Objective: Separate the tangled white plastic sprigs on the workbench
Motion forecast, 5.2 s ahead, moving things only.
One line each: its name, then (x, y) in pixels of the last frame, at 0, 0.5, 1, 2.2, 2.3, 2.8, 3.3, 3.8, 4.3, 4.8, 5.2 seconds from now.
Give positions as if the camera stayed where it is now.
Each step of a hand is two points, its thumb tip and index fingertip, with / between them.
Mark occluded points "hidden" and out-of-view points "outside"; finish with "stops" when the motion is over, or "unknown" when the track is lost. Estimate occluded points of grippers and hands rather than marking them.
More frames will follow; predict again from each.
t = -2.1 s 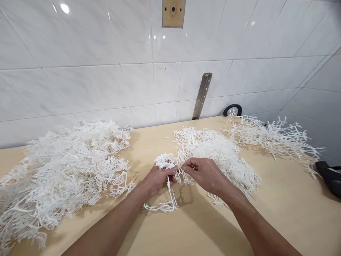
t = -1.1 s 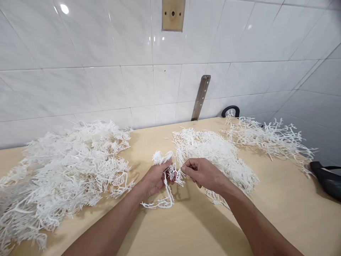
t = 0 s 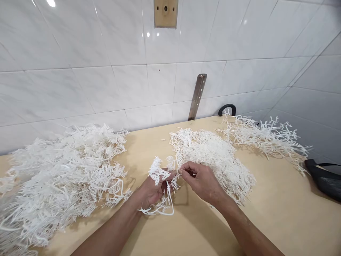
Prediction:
tangled white plastic sprig cluster: (161, 179) (165, 183) (165, 183) (166, 182) (168, 183) (169, 183) (167, 183) (170, 185) (176, 188) (172, 190) (169, 184)
left hand: (179, 172)/(173, 176) (183, 174)/(177, 178) (184, 177)/(175, 182) (182, 177)/(173, 179) (184, 179)/(174, 179) (181, 176)/(172, 177) (180, 173)/(171, 178) (183, 175)/(174, 179) (190, 184)/(182, 184) (185, 180)/(174, 183) (179, 178)/(174, 176)
right hand: (181, 171)/(181, 177) (183, 174)/(183, 180) (185, 174)/(183, 179) (183, 173)/(181, 178) (184, 172)/(182, 178) (190, 167)/(188, 174) (187, 167)/(186, 173) (181, 174)/(179, 179) (187, 180)/(184, 182) (196, 164)/(195, 170) (191, 163)/(190, 168)

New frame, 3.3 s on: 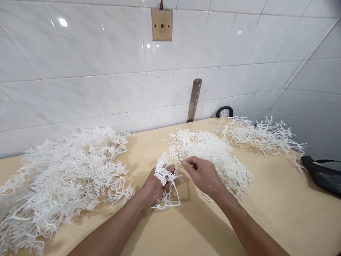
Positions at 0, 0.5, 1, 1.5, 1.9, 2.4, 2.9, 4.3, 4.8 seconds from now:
tangled white plastic sprig cluster: (166, 177) (168, 179) (174, 182) (169, 183) (167, 178) (166, 176) (166, 176) (159, 178) (163, 180)
left hand: (177, 167)/(169, 172) (180, 168)/(172, 173) (186, 177)/(179, 178) (182, 173)/(172, 177) (177, 172)/(172, 171) (175, 169)/(170, 170) (176, 167)/(171, 171) (176, 167)/(170, 174) unknown
right hand: (184, 162)/(184, 168) (179, 169)/(177, 174) (185, 175)/(182, 177) (193, 160)/(192, 166) (188, 158)/(187, 164) (179, 172)/(180, 177) (176, 170)/(177, 174) (177, 167)/(179, 174) (179, 167)/(178, 172)

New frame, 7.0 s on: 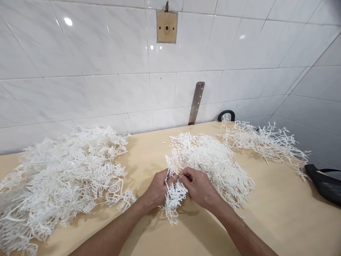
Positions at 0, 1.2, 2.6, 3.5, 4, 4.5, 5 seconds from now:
tangled white plastic sprig cluster: (174, 193) (174, 193) (170, 185) stops
left hand: (179, 177)/(176, 182) (178, 175)/(175, 182) (178, 169)/(173, 176) (173, 167)/(165, 172) (179, 175)/(177, 171) (179, 171)/(175, 174) (179, 171)/(174, 176)
right hand: (181, 176)/(180, 182) (182, 176)/(180, 183) (180, 173)/(178, 178) (179, 183)/(174, 186) (204, 160)/(202, 159) (180, 174)/(179, 176) (180, 174)/(178, 177)

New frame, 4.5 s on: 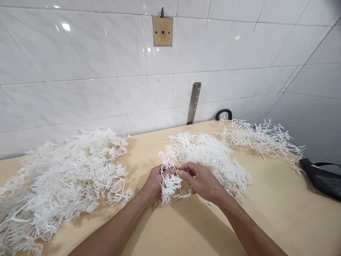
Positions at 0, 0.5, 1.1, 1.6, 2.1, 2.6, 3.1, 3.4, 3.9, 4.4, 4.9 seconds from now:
tangled white plastic sprig cluster: (170, 182) (170, 183) (169, 181) (174, 189) (180, 194) (170, 183) (167, 177) (167, 178) (161, 181) stops
left hand: (178, 169)/(175, 172) (178, 169)/(174, 173) (175, 166)/(169, 171) (182, 177)/(179, 175) (190, 186)/(185, 173) (178, 168)/(182, 171) (177, 170)/(176, 171) (178, 170)/(175, 175) (173, 167)/(168, 176) (178, 172)/(174, 173) (181, 176)/(174, 173)
right hand: (179, 171)/(178, 174) (180, 171)/(177, 174) (181, 178)/(176, 184) (209, 154)/(211, 147) (180, 171)/(180, 179) (185, 167)/(188, 174) (183, 163)/(185, 171) (177, 170)/(180, 174) (181, 170)/(185, 177) (182, 170)/(188, 178) (179, 173)/(185, 178)

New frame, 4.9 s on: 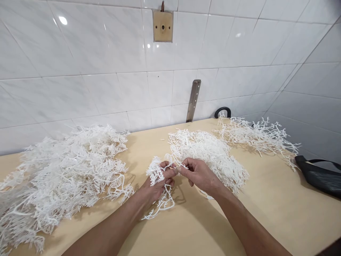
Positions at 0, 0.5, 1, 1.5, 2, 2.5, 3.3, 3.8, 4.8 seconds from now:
tangled white plastic sprig cluster: (160, 178) (160, 178) (162, 182) (159, 181) (161, 183) stops
left hand: (180, 172)/(173, 169) (179, 172)/(173, 168) (182, 170)/(176, 174) (178, 168)/(172, 174) (179, 168)/(174, 172) (182, 173)/(177, 175) (180, 171)/(173, 176) (182, 171)/(175, 174) (180, 168)/(173, 171)

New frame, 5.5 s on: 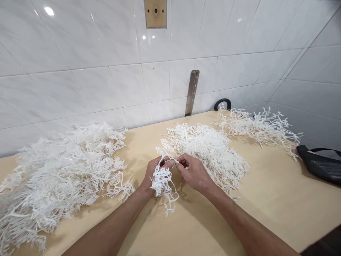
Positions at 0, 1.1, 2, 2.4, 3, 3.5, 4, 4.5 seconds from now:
left hand: (178, 163)/(172, 165) (173, 161)/(169, 167) (175, 167)/(168, 169) (174, 162)/(171, 167) (170, 158)/(168, 163) (169, 158)/(169, 164) (173, 160)/(168, 167) (176, 164)/(169, 170)
right hand: (177, 165)/(176, 166) (175, 163)/(177, 165) (179, 165)/(178, 167) (188, 156)/(189, 158) (193, 152)/(194, 149) (173, 160)/(174, 162) (178, 160)/(175, 161) (192, 156)/(191, 159)

